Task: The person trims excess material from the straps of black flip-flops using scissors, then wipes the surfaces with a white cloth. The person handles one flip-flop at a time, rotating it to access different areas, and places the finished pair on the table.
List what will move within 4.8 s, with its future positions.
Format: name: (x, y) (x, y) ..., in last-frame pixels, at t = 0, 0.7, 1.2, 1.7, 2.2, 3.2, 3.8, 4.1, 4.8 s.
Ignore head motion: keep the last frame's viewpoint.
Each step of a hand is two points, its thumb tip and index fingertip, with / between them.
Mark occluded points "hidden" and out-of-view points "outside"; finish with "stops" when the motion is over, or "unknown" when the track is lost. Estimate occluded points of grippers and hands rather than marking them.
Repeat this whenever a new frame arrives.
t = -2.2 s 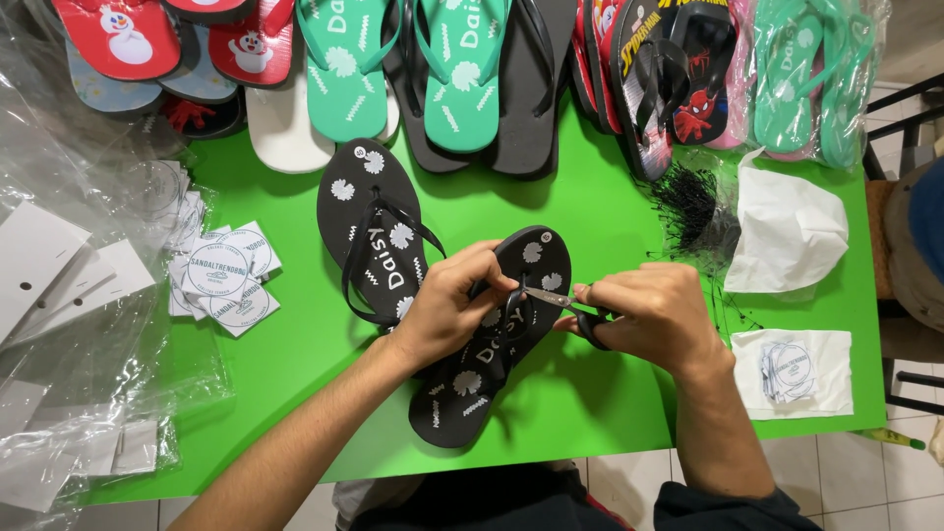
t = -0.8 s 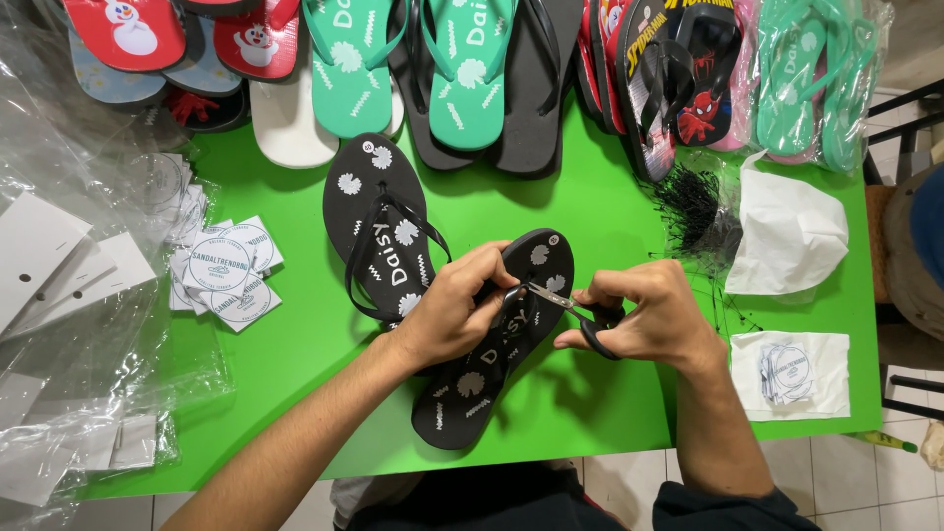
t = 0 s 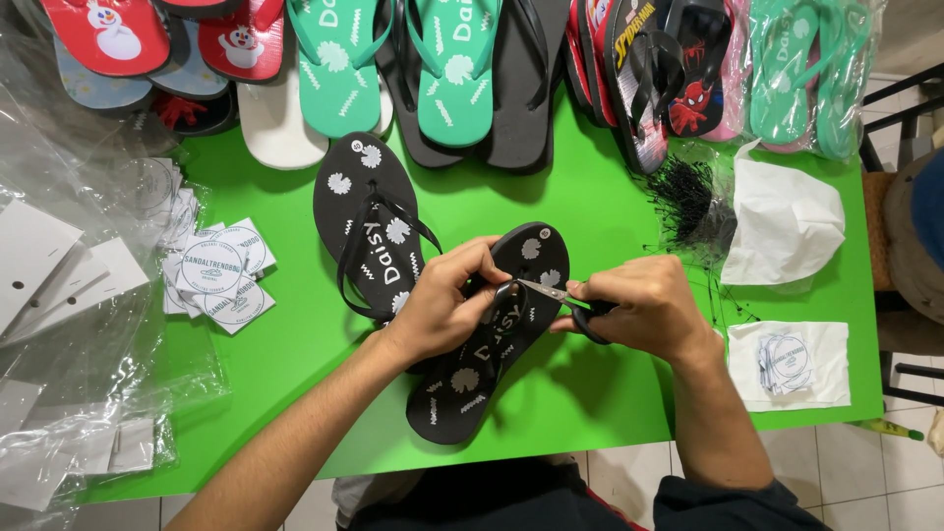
black Daisy flip-flop: (488, 333) (488, 334) (487, 336) (489, 333) (490, 319) (510, 296) (526, 299) (509, 299) (519, 311)
black-handled scissors: (572, 302) (572, 304) (570, 302) (572, 300) (587, 282) (635, 234) (610, 231) (617, 232) (595, 261)
left hand: (504, 284)/(498, 283) (505, 285)/(501, 283) (507, 287)/(501, 285) (506, 285)/(502, 283) (501, 268)/(492, 265) (495, 295)/(520, 209) (542, 314)/(552, 243) (511, 278)/(534, 225) (533, 340)/(533, 221)
right hand: (561, 309)/(587, 304) (557, 312)/(579, 298) (560, 305)/(586, 303) (559, 316)/(579, 296) (570, 292)/(591, 275) (587, 242)/(620, 214) (567, 236)/(592, 197) (567, 245)/(594, 201) (546, 270)/(583, 239)

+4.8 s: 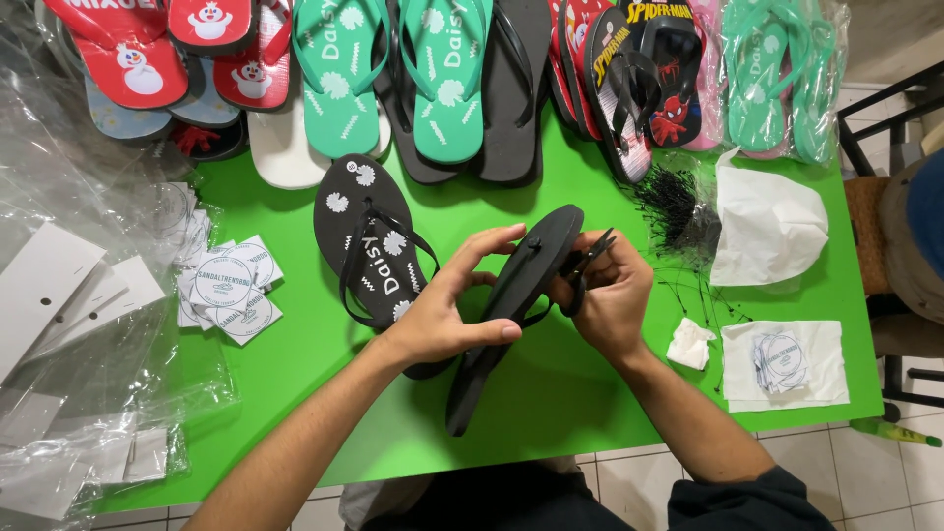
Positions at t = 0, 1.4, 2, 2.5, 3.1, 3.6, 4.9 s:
black Daisy flip-flop: (510, 314) (504, 308) (509, 309) (503, 292) (492, 275) (487, 266) (500, 273)
black-handled scissors: (581, 265) (613, 245) (611, 244) (613, 246) (605, 239) (596, 240) (568, 270)
left hand: (523, 339)/(520, 228) (501, 318)/(528, 246) (490, 305)/(534, 257) (492, 298)/(523, 246) (469, 274)/(499, 220) (454, 273)/(499, 206) (481, 296)/(503, 230)
right hand: (536, 275)/(570, 245) (566, 264)/(598, 233) (559, 252)/(603, 229) (560, 258)/(604, 233) (570, 266)/(596, 233) (563, 283)/(582, 213) (533, 278)/(564, 243)

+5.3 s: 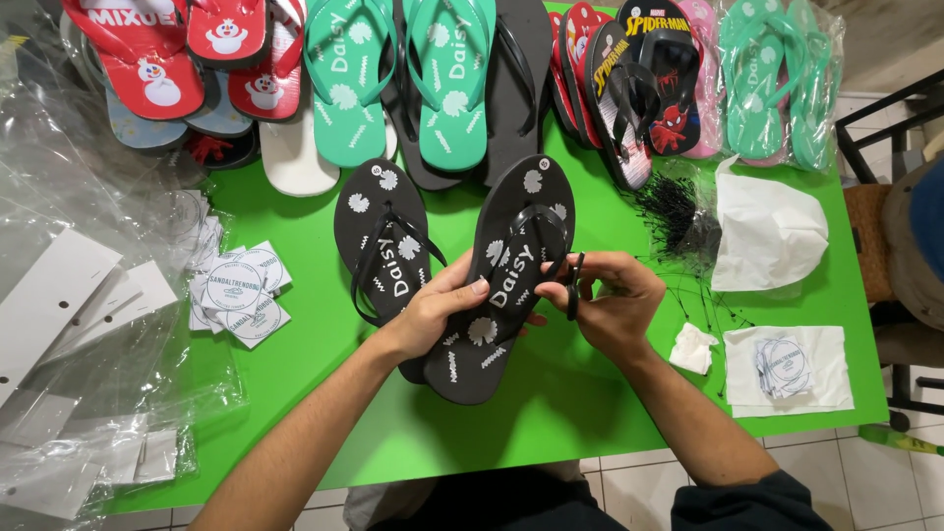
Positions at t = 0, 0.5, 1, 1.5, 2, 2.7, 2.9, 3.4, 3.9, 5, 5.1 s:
black Daisy flip-flop: (504, 279) (500, 269) (501, 274) (504, 280) (505, 294) (507, 295) (506, 295) (502, 297) (505, 293) (496, 359) (495, 366)
black-handled scissors: (575, 283) (582, 271) (585, 273) (591, 291) (619, 283) (597, 296) (595, 296) (597, 290) (600, 283) (581, 327) (575, 331)
left hand: (490, 289)/(519, 242) (474, 277)/(514, 236) (470, 280)/(513, 240) (474, 286)/(520, 254) (470, 297)/(529, 266) (468, 315)/(529, 286) (468, 324)/(527, 293) (471, 325)/(523, 289) (469, 316)/(525, 284) (518, 313)/(511, 289) (519, 310)/(507, 303)
right hand: (540, 287)/(572, 257) (546, 280)/(578, 247) (546, 284)/(578, 251) (549, 298)/(584, 265) (574, 300)/(608, 263) (580, 343)/(596, 302) (585, 330)/(599, 300) (579, 313)/(595, 293) (582, 292)/(599, 278) (571, 342)/(579, 329) (566, 349)/(576, 336)

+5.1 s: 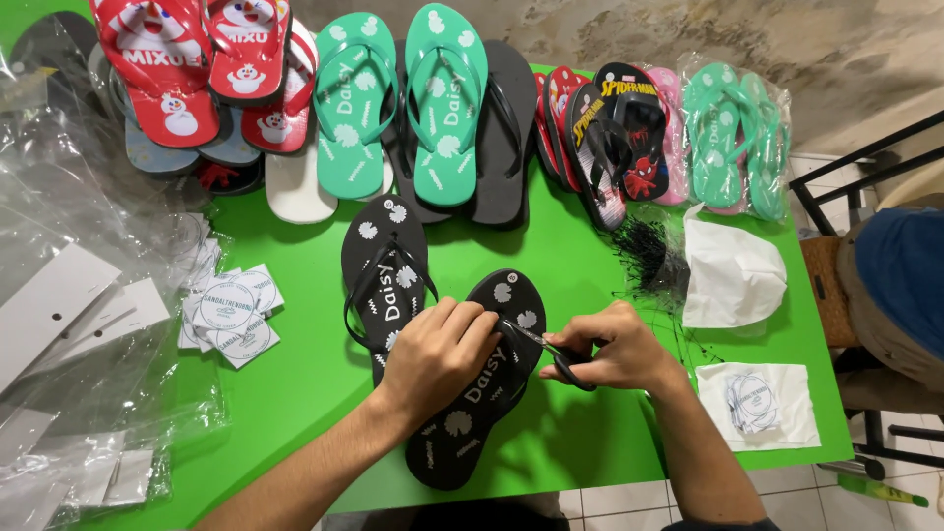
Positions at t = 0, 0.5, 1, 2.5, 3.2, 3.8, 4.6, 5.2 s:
left hand: (500, 326)/(489, 319) (489, 322)/(481, 332) (491, 323)/(481, 337) (492, 326)/(474, 343) (493, 333)/(489, 334) (501, 332)/(496, 339) (499, 322)/(495, 333) (500, 324)/(490, 339)

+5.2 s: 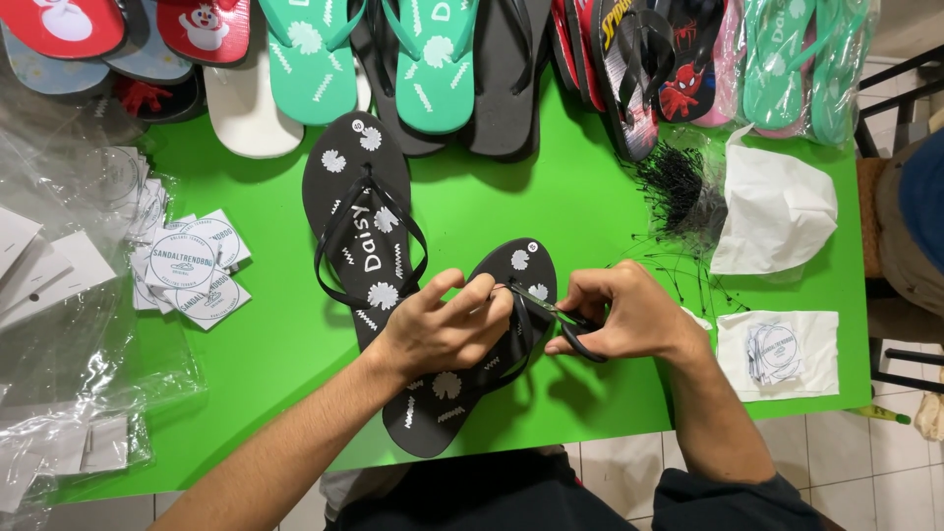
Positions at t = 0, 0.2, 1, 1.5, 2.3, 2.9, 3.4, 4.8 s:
black-handled scissors: (562, 319) (559, 318) (559, 318) (558, 318) (558, 316) (558, 314) (565, 310) (573, 258)
left hand: (505, 293)/(493, 309) (506, 292)/(493, 312) (505, 296)/(495, 313) (505, 293)/(496, 315) (507, 294)/(494, 316) (507, 288)/(492, 316) (507, 288)/(495, 313) (499, 278)/(500, 282)
right hand: (550, 349)/(569, 320) (547, 345)/(568, 321) (546, 346)/(568, 319) (547, 331)/(574, 319) (547, 331)/(571, 317) (545, 341)/(569, 316) (553, 337)/(575, 313) (544, 277)/(564, 240)

